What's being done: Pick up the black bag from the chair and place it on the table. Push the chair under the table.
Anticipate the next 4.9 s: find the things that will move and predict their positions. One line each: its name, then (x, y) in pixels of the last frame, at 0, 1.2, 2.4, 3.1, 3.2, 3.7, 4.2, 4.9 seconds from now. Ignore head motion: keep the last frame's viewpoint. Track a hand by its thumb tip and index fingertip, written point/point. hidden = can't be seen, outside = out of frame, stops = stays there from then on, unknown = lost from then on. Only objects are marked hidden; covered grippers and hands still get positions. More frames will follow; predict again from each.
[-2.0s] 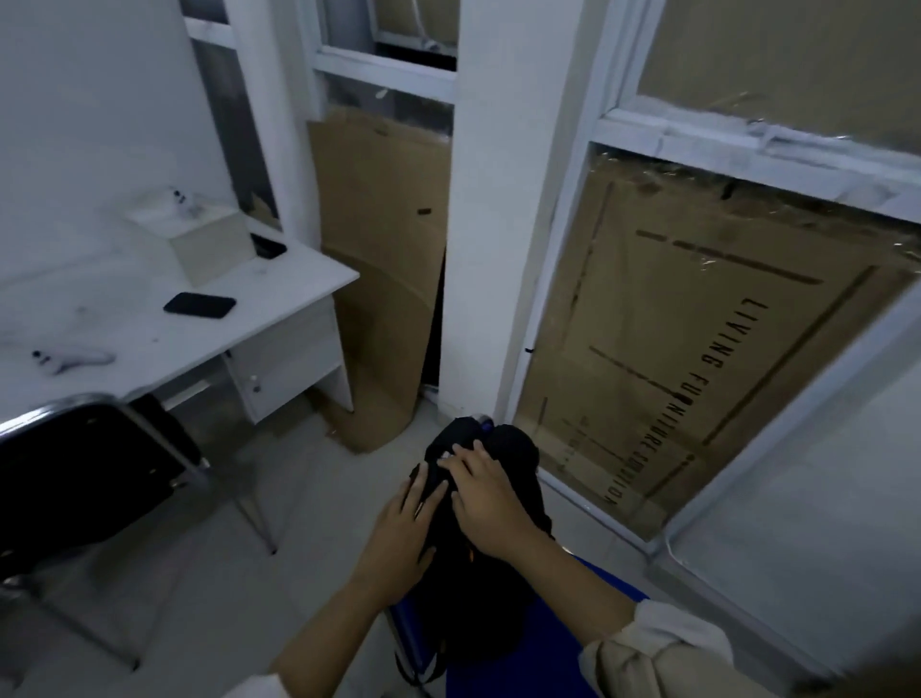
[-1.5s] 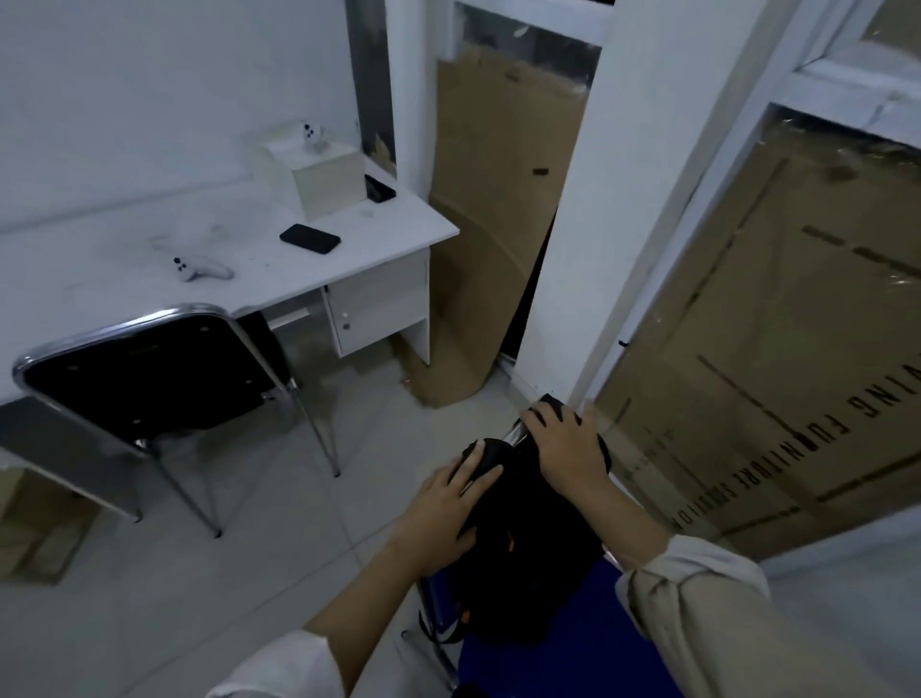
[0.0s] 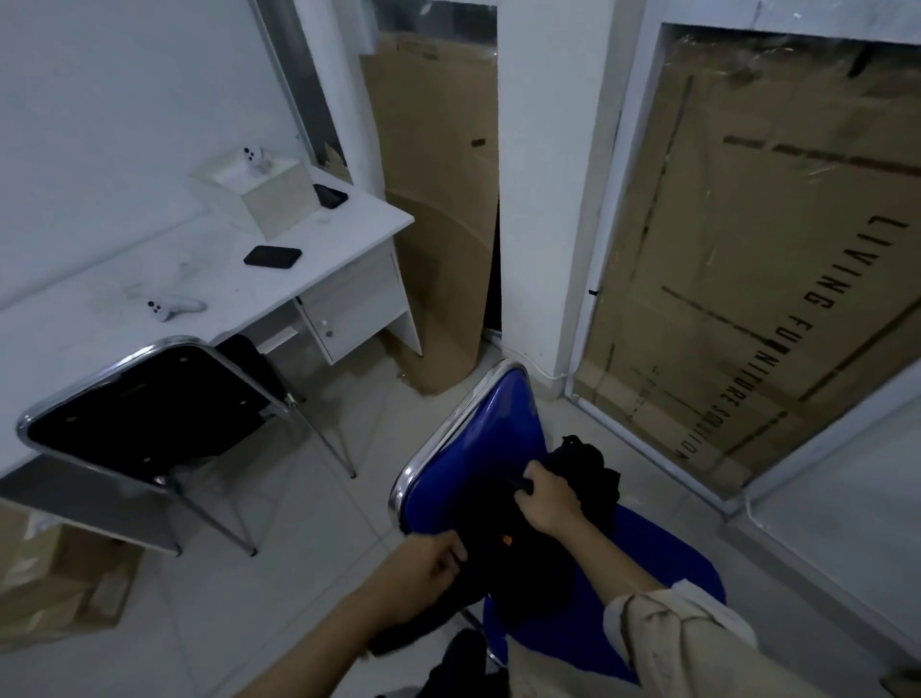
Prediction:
black backpack: (530, 533) (586, 675) hidden hidden hidden hidden hidden hidden
left hand: (451, 563)/(464, 558) (594, 528)/(628, 502) unknown
right hand: (518, 491)/(522, 488) (640, 582)/(695, 547) unknown

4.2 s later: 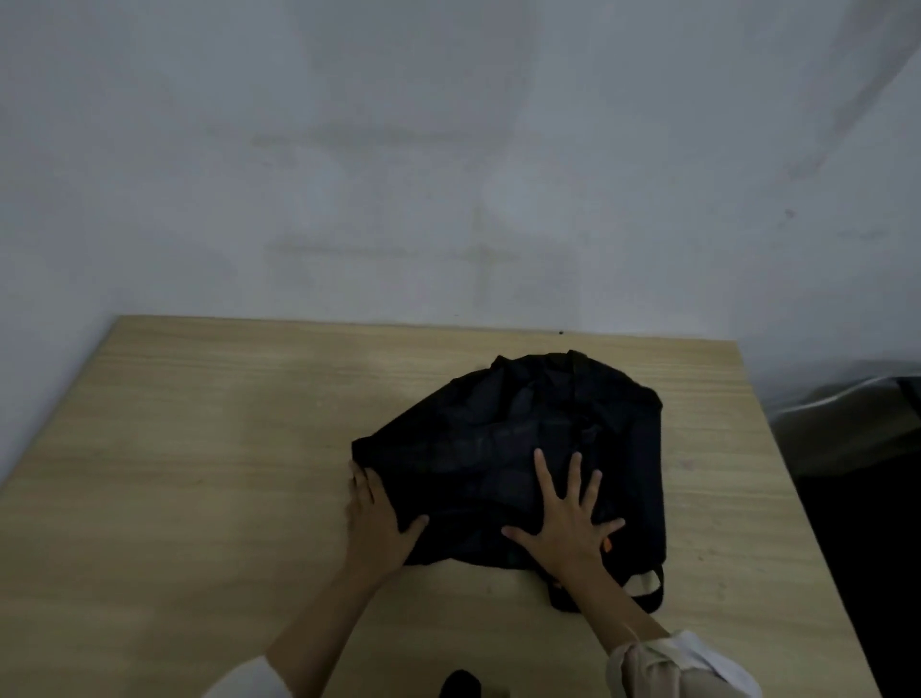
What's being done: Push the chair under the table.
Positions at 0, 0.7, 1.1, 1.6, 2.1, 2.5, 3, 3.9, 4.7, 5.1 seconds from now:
black backpack: (525, 468) (530, 404) (526, 403) (511, 425) stops
left hand: (428, 513)/(364, 466) (450, 452)/(389, 396) (450, 448)/(390, 395) (413, 551)/(401, 490) (445, 660)/(428, 592) outside outside unknown
right hand: (497, 528)/(545, 450) (502, 456)/(537, 389) (505, 456)/(539, 392) (552, 540)/(560, 475) (605, 677)/(605, 598) outside outside unknown

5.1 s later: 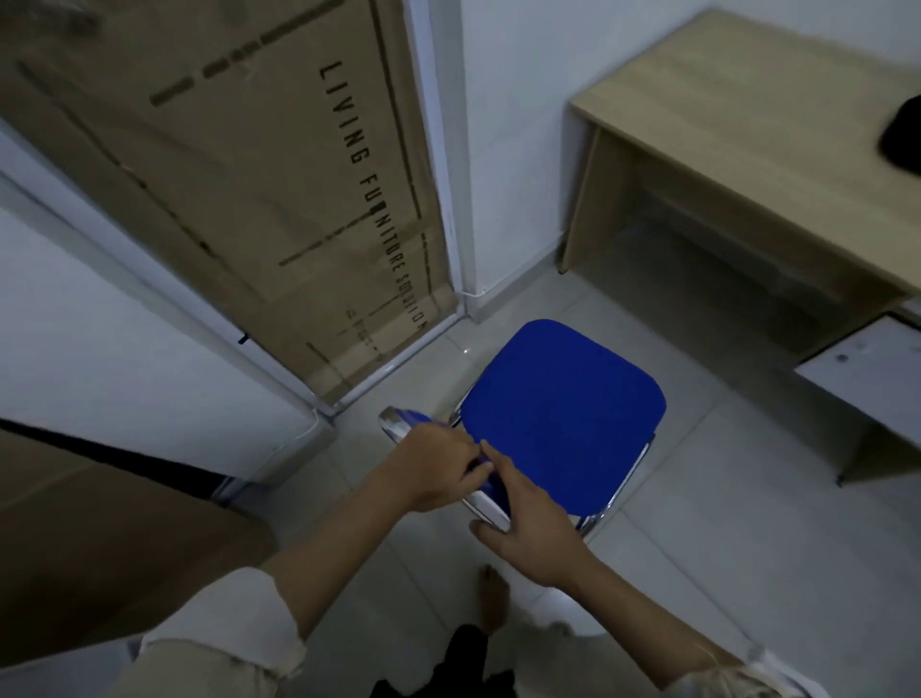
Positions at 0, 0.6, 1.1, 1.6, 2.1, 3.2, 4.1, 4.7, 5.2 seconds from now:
blue chair with chrome frame: (540, 439) (542, 426) (549, 421) (553, 395) (604, 327) (671, 237) (709, 211) (722, 198) (736, 189)
left hand: (490, 459)/(464, 464) (498, 467)/(470, 463) (464, 493)/(479, 441) (470, 443)/(503, 391) (558, 323)/(577, 286) (685, 172)/(702, 151) (735, 147)/(760, 124) (754, 144)/(770, 126) (759, 151)/(770, 132)
right hand: (467, 519)/(482, 438) (473, 520)/(478, 460) (476, 500)/(517, 481) (476, 446)/(540, 398) (556, 326)/(613, 298) (683, 181)/(732, 167) (734, 164)/(782, 148) (752, 169)/(798, 152) (762, 170)/(804, 152)

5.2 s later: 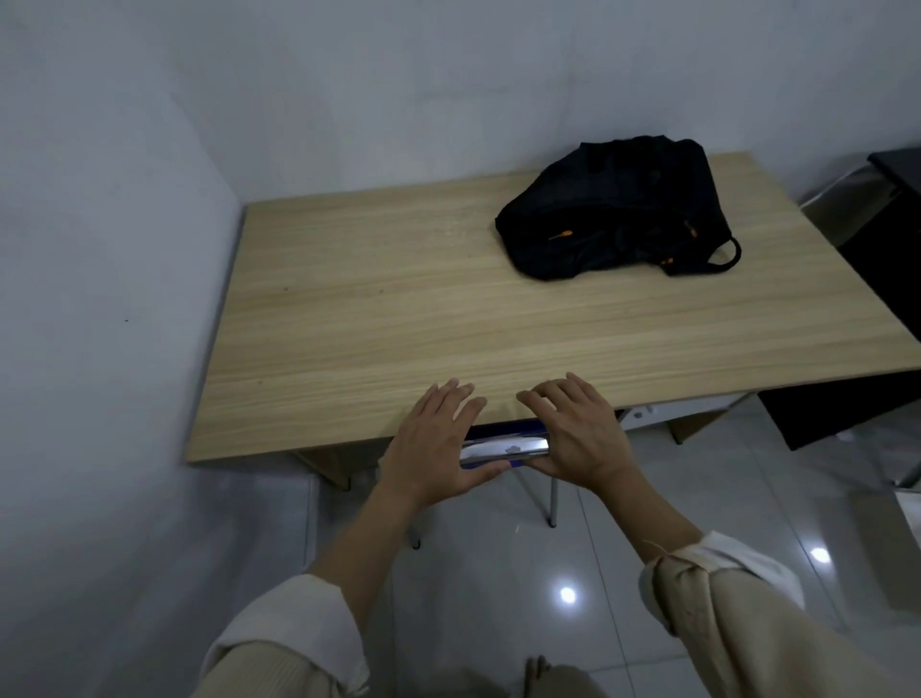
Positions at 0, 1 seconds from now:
blue chair with chrome frame: (492, 449) (513, 483)
left hand: (506, 460)/(479, 401) (469, 531)/(465, 459)
right hand: (514, 450)/(528, 398) (556, 491)/(550, 432)

